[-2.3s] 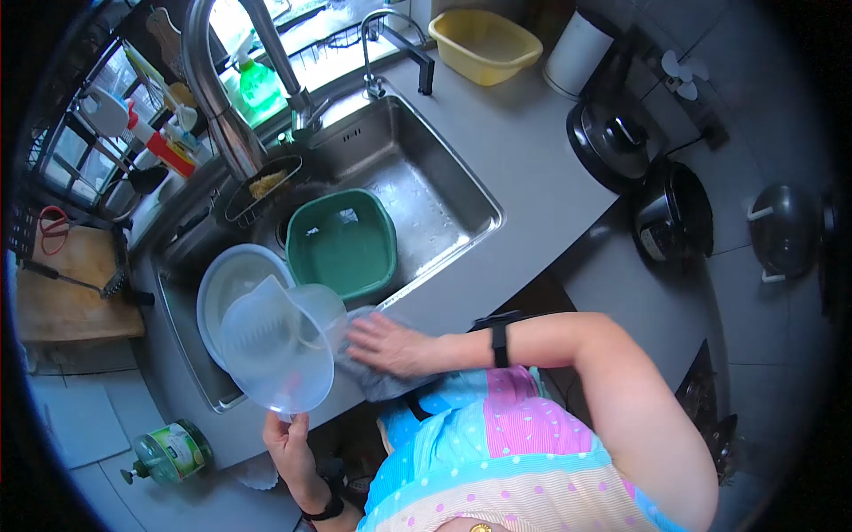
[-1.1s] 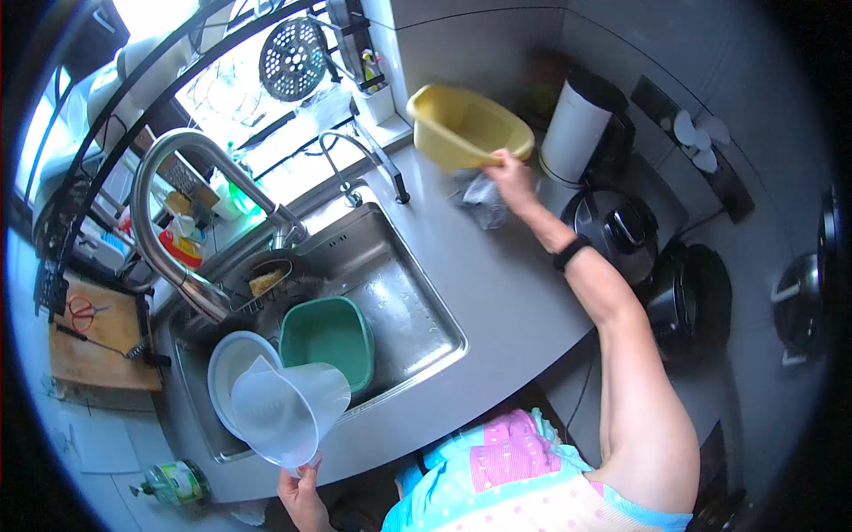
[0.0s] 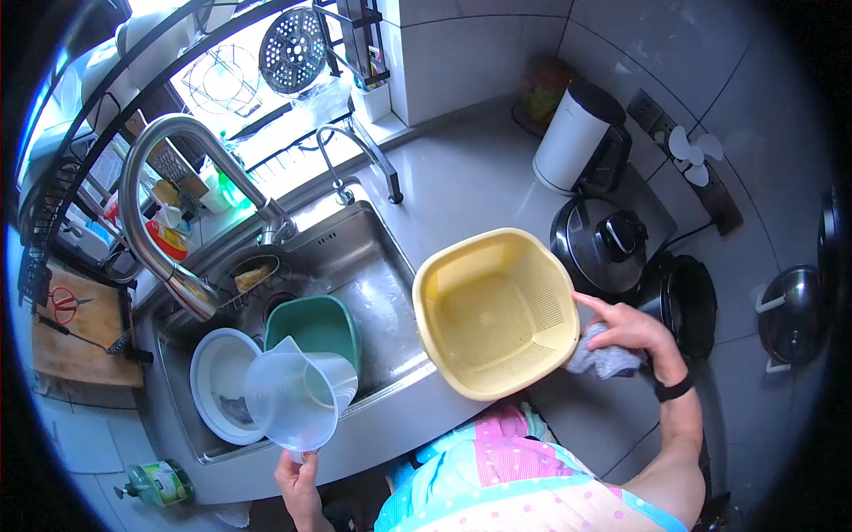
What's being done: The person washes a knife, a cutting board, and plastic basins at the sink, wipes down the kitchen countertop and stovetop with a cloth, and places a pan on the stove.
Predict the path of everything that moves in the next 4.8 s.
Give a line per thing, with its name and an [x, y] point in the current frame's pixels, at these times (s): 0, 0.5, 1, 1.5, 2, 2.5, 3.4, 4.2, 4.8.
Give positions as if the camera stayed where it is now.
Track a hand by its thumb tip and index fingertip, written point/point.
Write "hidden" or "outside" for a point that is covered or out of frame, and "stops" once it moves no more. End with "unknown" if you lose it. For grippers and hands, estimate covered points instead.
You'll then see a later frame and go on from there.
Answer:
clear plastic measuring jug: [300, 396] [288, 395] [292, 392] [295, 381] [297, 389] [297, 400] [304, 424] [275, 441] [270, 407]
gray wiping cloth: [603, 354] [511, 149] [483, 154] [438, 227] [480, 173] [424, 241] [424, 196] [384, 214] [595, 389]
left hand: [311, 451]/[310, 444] [307, 454]/[307, 444] [310, 444]/[305, 435] [311, 433]/[308, 424] [312, 439]/[307, 429] [311, 451]/[306, 439] [318, 472]/[310, 462] [288, 491]/[282, 479] [270, 462]/[271, 449]
right hand: [593, 346]/[579, 296] [516, 123]/[513, 121] [487, 144]/[488, 140] [435, 203]/[423, 204] [493, 175]/[487, 164] [419, 215]/[415, 213] [422, 194]/[417, 188] [388, 189]/[369, 188] [585, 343]/[582, 342]

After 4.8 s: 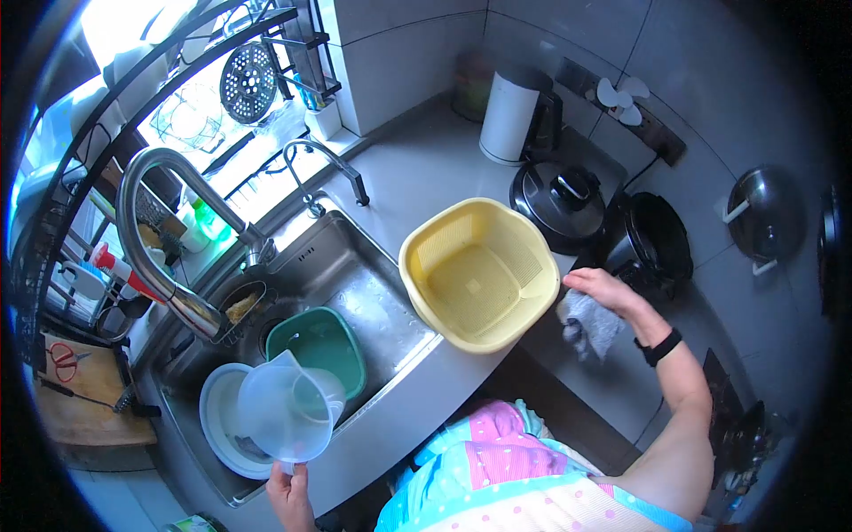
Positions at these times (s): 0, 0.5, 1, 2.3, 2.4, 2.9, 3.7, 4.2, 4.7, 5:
clear plastic measuring jug: [289, 408] [297, 420] [283, 421] [421, 231] [412, 228] [425, 219] [600, 122] [651, 163] [617, 174] [601, 182]
gray wiping cloth: [590, 322] [551, 329] [560, 287] [509, 295] [511, 306] stops
yellow plastic colander: [479, 274] [470, 269] [481, 230] [455, 170] stops
left hand: [301, 464]/[299, 453] [307, 472]/[304, 463] [308, 477]/[306, 471] [446, 298]/[442, 297] [442, 294]/[437, 293] [472, 295]/[461, 285] [354, 386]/[344, 369] [376, 380]/[368, 365] [372, 404]/[358, 391] [316, 453]/[304, 443]
right hand: [566, 279]/[564, 283] [536, 284]/[523, 290] [539, 243]/[523, 248] [526, 274]/[521, 250] [523, 267]/[517, 240] [476, 254]/[470, 234] [630, 151]/[629, 146] [660, 178]/[659, 181] [631, 164]/[631, 159] [605, 179]/[601, 168]

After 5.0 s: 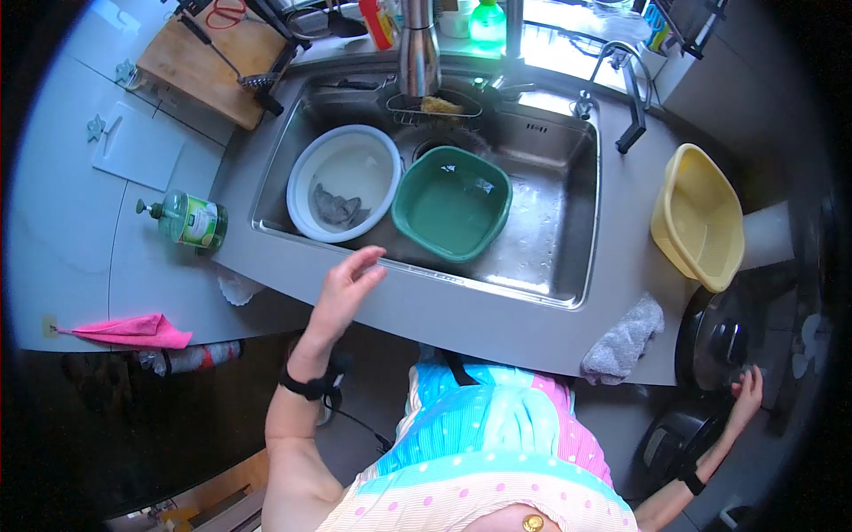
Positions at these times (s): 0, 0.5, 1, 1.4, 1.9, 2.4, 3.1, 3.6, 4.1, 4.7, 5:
clear plastic measuring jug: [745, 370] hidden hidden hidden [760, 386] stops
green plastic basin: [451, 202] [451, 202] [451, 202] [456, 206] [448, 191] [415, 164] [366, 195] [375, 189] [344, 180] [282, 169] [286, 157]
left hand: [382, 271]/[382, 252] [270, 188]/[275, 182] [358, 174]/[362, 178] [410, 217]/[409, 221] [388, 196]/[395, 196] [346, 168]/[351, 160] [300, 214]/[309, 214] [320, 227]/[330, 228] [308, 238]/[311, 239] [292, 235]/[316, 228] [293, 227]/[320, 220]
right hand: [748, 372]/[755, 362] [503, 247]/[504, 230] [487, 206]/[499, 208] [496, 196]/[502, 190] [498, 184]/[501, 180] [466, 162]/[473, 156] [393, 138]/[397, 132] [373, 113]/[379, 116] [363, 109]/[372, 107] [464, 273]/[471, 259] [584, 340]/[596, 328]

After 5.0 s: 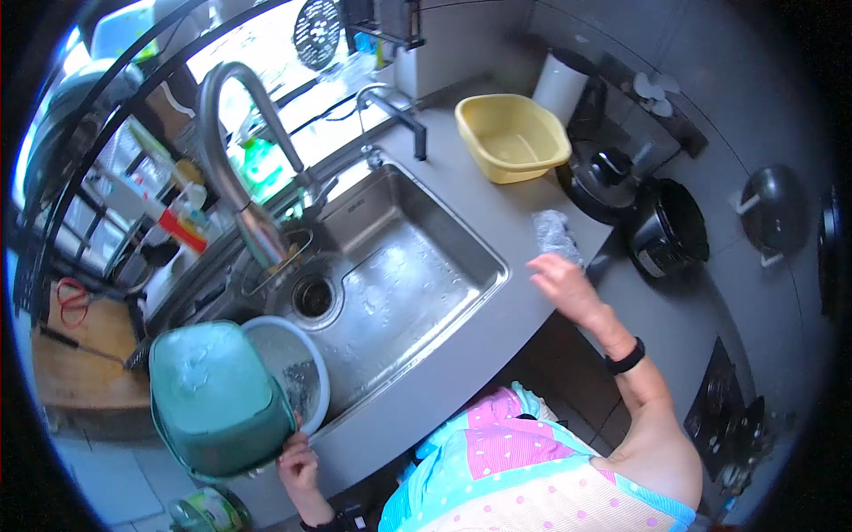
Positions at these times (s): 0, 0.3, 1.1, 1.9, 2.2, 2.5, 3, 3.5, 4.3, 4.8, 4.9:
gray wiping cloth: [556, 239] [551, 250] [551, 255] [523, 252] [507, 283] [541, 267] [563, 247] stops
yellow plastic colander: [513, 136] [513, 136] [513, 136] [513, 136] [513, 136] [513, 136] [513, 136] [510, 137] [467, 175] [467, 181] [474, 172]
green plastic basin: [220, 399] [223, 387] [255, 373] [243, 369] [215, 405] [209, 415] [211, 416] [379, 348] [424, 295] [469, 274] [476, 265]
left hand: [287, 442]/[297, 418] [285, 447]/[301, 429] [332, 420]/[341, 423] [291, 437]/[297, 443] [283, 449]/[289, 453] [281, 451]/[291, 430] [287, 441]/[286, 418] [377, 417]/[346, 397] [409, 281]/[389, 271] [426, 251]/[416, 239] [435, 235]/[424, 224]
right hand: [537, 279]/[533, 265] [565, 263]/[560, 238] [563, 267]/[556, 243] [543, 251]/[528, 226] [525, 278]/[509, 253] [557, 260]/[548, 233] [568, 229]/[572, 202] [562, 147]/[563, 142] [566, 129]/[548, 113] [554, 132]/[539, 121] [565, 125]/[551, 117]

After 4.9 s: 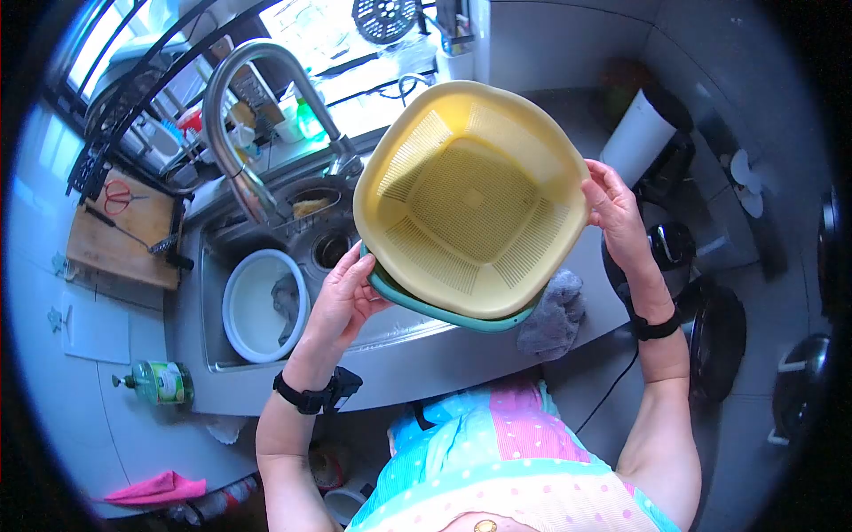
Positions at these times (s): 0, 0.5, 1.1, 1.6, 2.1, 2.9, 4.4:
gray wiping cloth: [552, 317] [552, 317] [563, 309] [553, 300] [458, 223] [473, 168] [537, 272]
yellow plastic colander: [471, 199] [564, 111] [551, 91] stops
green plastic basin: [446, 293] [546, 187] [546, 145] [537, 131] stops
left hand: [367, 257]/[378, 239] [493, 147]/[500, 150] [518, 131]/[510, 127] [439, 255]/[443, 240] [330, 380]/[332, 362] [327, 391]/[325, 375] [310, 425]/[310, 406]
right hand: [588, 182]/[581, 166] [609, 289]/[606, 284] [565, 331]/[570, 315] [561, 295]/[557, 282] [464, 215]/[463, 207] [490, 164]/[491, 155] [560, 283]/[560, 264]

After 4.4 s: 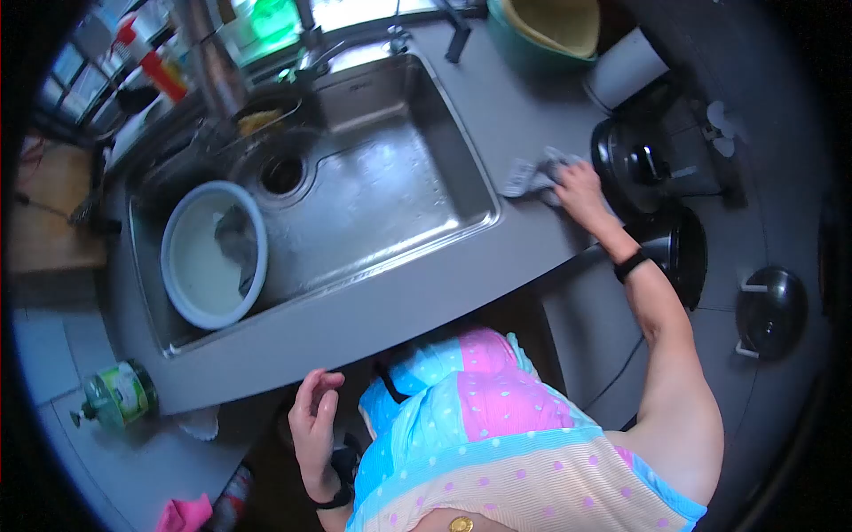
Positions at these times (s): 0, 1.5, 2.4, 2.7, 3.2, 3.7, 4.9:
gray wiping cloth: [539, 177] [170, 388] [127, 300] [120, 316] [118, 215] hidden [260, 258]
left hand: [332, 394]/[324, 369] [276, 469]/[265, 455] [248, 449]/[239, 432] [201, 439]/[196, 427] [189, 429]/[186, 415] [186, 427]/[184, 415] [242, 425]/[234, 409]
right hand: [563, 188]/[561, 169] [174, 373]/[166, 363] [128, 285]/[118, 278] [123, 311]/[119, 307] [121, 203]/[123, 196] [133, 180]/[124, 181] [257, 243]/[258, 253]

